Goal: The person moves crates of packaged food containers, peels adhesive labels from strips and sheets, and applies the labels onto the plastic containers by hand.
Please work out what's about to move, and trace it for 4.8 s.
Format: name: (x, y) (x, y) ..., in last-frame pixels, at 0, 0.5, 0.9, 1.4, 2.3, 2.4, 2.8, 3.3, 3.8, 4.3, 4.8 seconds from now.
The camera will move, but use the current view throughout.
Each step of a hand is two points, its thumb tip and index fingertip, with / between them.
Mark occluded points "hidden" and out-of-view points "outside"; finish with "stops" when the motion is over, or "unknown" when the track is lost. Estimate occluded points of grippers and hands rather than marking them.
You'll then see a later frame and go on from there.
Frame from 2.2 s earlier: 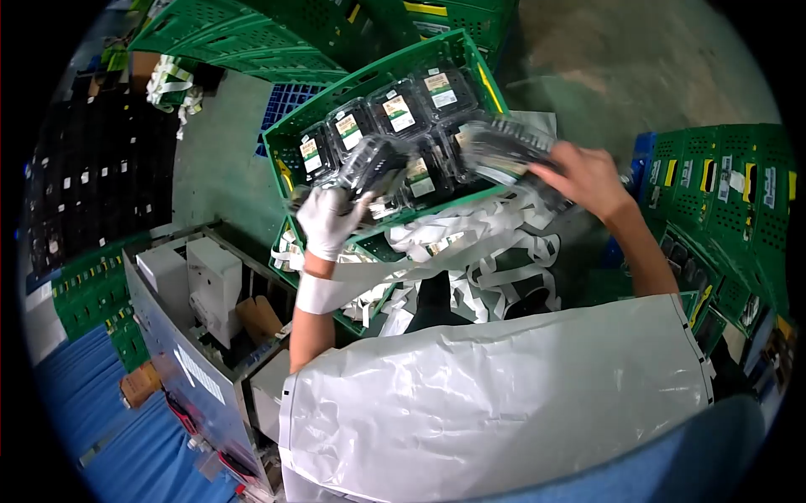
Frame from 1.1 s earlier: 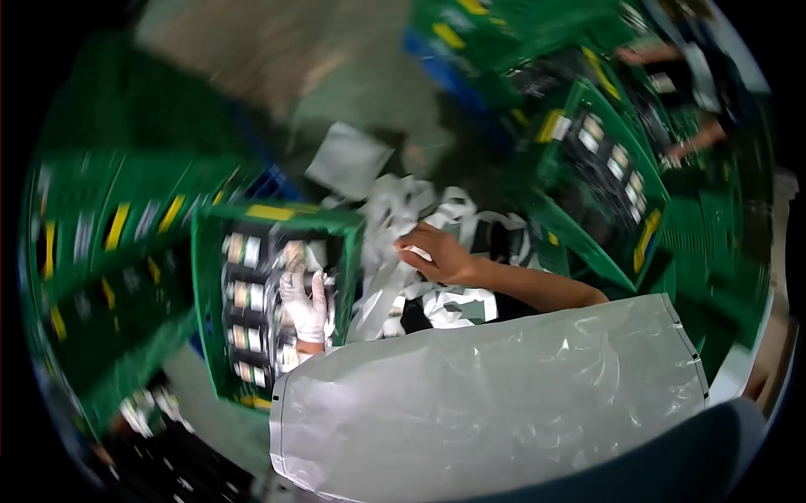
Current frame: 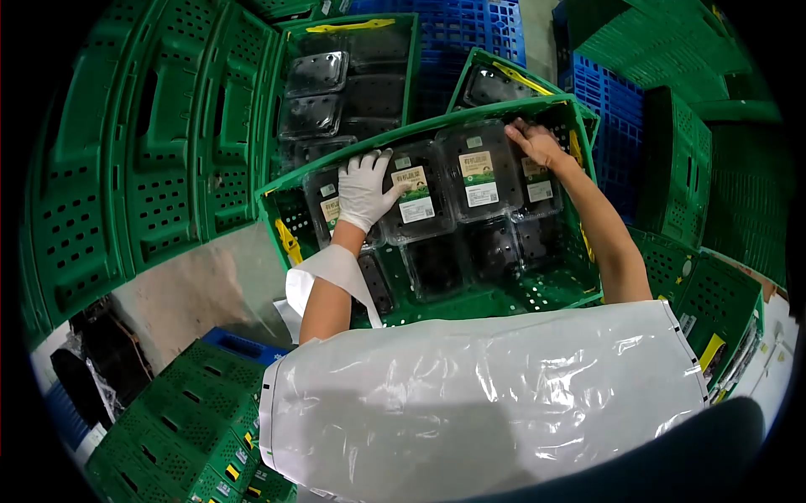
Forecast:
pair of labeled clear containers: (382, 199) (376, 210) (376, 225) (339, 296) outside outside (331, 492) (335, 486) stops
pair of labeled clear containers: (506, 174) (512, 204) (511, 252) (487, 268) outside outside (297, 467) (287, 461) stops
clear container of dark food: hidden hidden hidden (332, 218) (332, 218) (332, 218) (332, 218) (332, 218) (332, 218) (343, 209) (338, 268)
pair of clear containers of dark food: hidden hidden (468, 175) (468, 175) (468, 175) (468, 175) (468, 175) (468, 175) (468, 175) (448, 192) (445, 217)
long white label strip: (338, 274) (328, 277) (324, 285) (308, 370) outside outside (372, 496) (351, 475) (313, 426) (369, 323) (364, 427)
left hand: (407, 185)/(387, 151) (402, 200)/(380, 163) (392, 200)/(368, 187) (373, 288)/(346, 286) outside outside (331, 484)/(325, 489) (305, 476)/(298, 477) (319, 357)/(303, 337) (350, 227)/(357, 240) (353, 294)/(362, 295)
right hand: (506, 129)/(511, 123) (501, 168)/(510, 156) (504, 237)/(520, 222) (497, 281)/(512, 268) (284, 500)/(273, 498) (290, 502)/(279, 499) (293, 464)/(282, 465) (306, 466)/(296, 462) (406, 273)/(422, 242) (414, 185)/(429, 162) (443, 280)/(460, 264)

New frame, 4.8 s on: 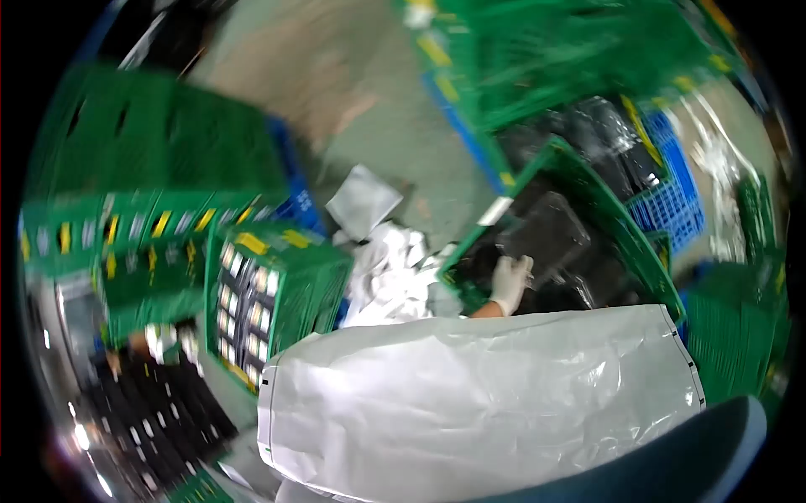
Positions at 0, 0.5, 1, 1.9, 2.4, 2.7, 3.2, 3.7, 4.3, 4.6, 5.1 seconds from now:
clear container of dark food: (544, 236) (268, 305) (222, 357) (223, 349) stops
pair of clear containers of dark food: (589, 284) (377, 316) (223, 322) (224, 306) stops
long white label strip: (372, 335) (273, 385) (270, 413) (224, 409) (223, 449) (233, 475) (226, 462) (228, 444) (218, 411) (202, 394) (209, 383)
green and beige product label: hidden hidden hidden hidden hidden hidden (236, 441) (208, 361) (219, 353) stops
green and beige product label: hidden hidden hidden hidden hidden hidden hidden (230, 441) (222, 408) (204, 390) (218, 326)
left hand: (526, 257)/(521, 264) (277, 339)/(286, 343) (227, 369)/(238, 364) (205, 365)/(214, 359) (247, 482)/(237, 466) (241, 484)/(229, 468) (219, 456)/(219, 453) (228, 446)/(227, 442) (216, 410)/(217, 410) (198, 388)/(202, 395) (209, 385)/(208, 380)
right hand: (580, 314)/(596, 317) (350, 314)/(361, 309) (200, 330)/(194, 319) (226, 425)/(231, 417) (172, 397)/(179, 391) (197, 441)/(185, 417) (219, 460)/(220, 454) (197, 377)/(193, 363) (212, 366)/(206, 357) (195, 386)/(199, 383) (217, 328)/(208, 318)

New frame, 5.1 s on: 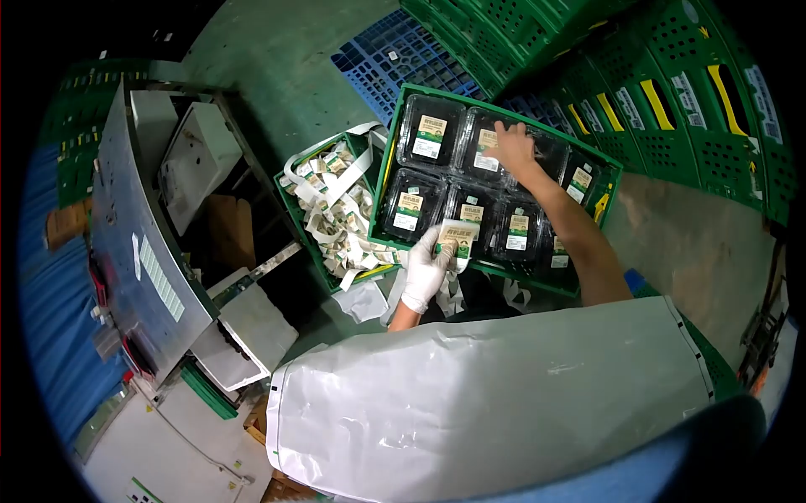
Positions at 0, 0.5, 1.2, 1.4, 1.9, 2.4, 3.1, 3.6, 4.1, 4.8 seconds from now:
long white label strip: (456, 243) (493, 238) (504, 272) (508, 331) (486, 420) (519, 423) (548, 425) (544, 424) (535, 432) (522, 439)
green and beige product label: (455, 244) (503, 212) (545, 169) (545, 169) (545, 169) hidden hidden hidden hidden hidden
green and beige product label: hidden hidden (505, 269) (516, 325) (527, 426) (569, 394) (572, 381) stops
green and beige product label: hidden hidden hidden hidden hidden hidden (548, 422) (550, 400) stops
green and beige product label: hidden hidden hidden hidden hidden hidden hidden (543, 423) (538, 430) (529, 414)
left hand: (455, 247)/(454, 230) (504, 233)/(492, 234) (502, 274)/(503, 254) (510, 326)/(505, 321) (480, 423)/(484, 419) (518, 406)/(522, 403) (549, 423)/(550, 419) (544, 425)/(547, 421) (535, 433)/(536, 429) (526, 438)/(530, 434)
right hand: (488, 152)/(500, 130) (519, 211)/(525, 215) (530, 251)/(529, 248) (515, 336)/(516, 335) (527, 431)/(523, 431) (568, 398)/(568, 400) (551, 428)/(548, 425) (548, 399)/(554, 405) (538, 436)/(533, 434) (526, 441)/(523, 440)

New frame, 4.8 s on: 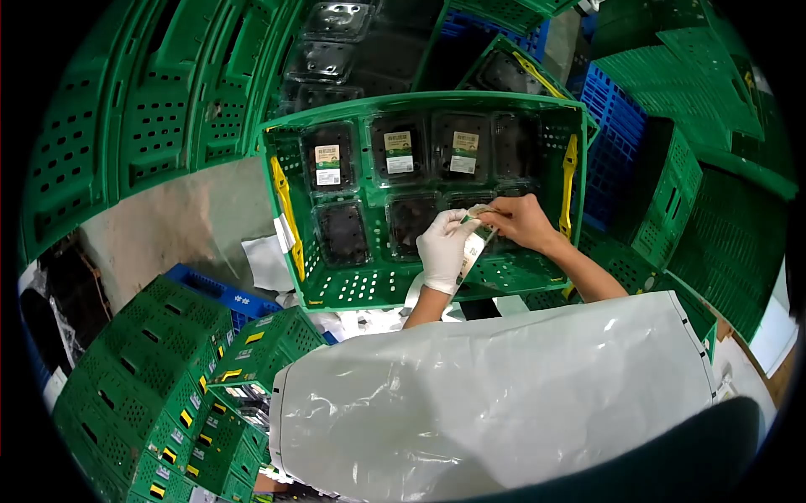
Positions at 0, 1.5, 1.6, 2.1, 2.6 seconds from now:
long white label strip: (475, 244) (350, 352) (348, 350) (387, 341) (406, 337)
green and beige product label: (476, 219) (511, 159) stops
green and beige product label: hidden (349, 350) (347, 348) (389, 339) (413, 242)
left hand: (472, 225)/(462, 209) (349, 358)/(343, 348) (343, 350)/(336, 339) (379, 340)/(378, 334) (397, 348)/(392, 340)
right hand: (483, 217)/(489, 214) (331, 258)/(339, 241) (330, 299)/(338, 279) (383, 321)/(388, 309) (413, 241)/(420, 223)

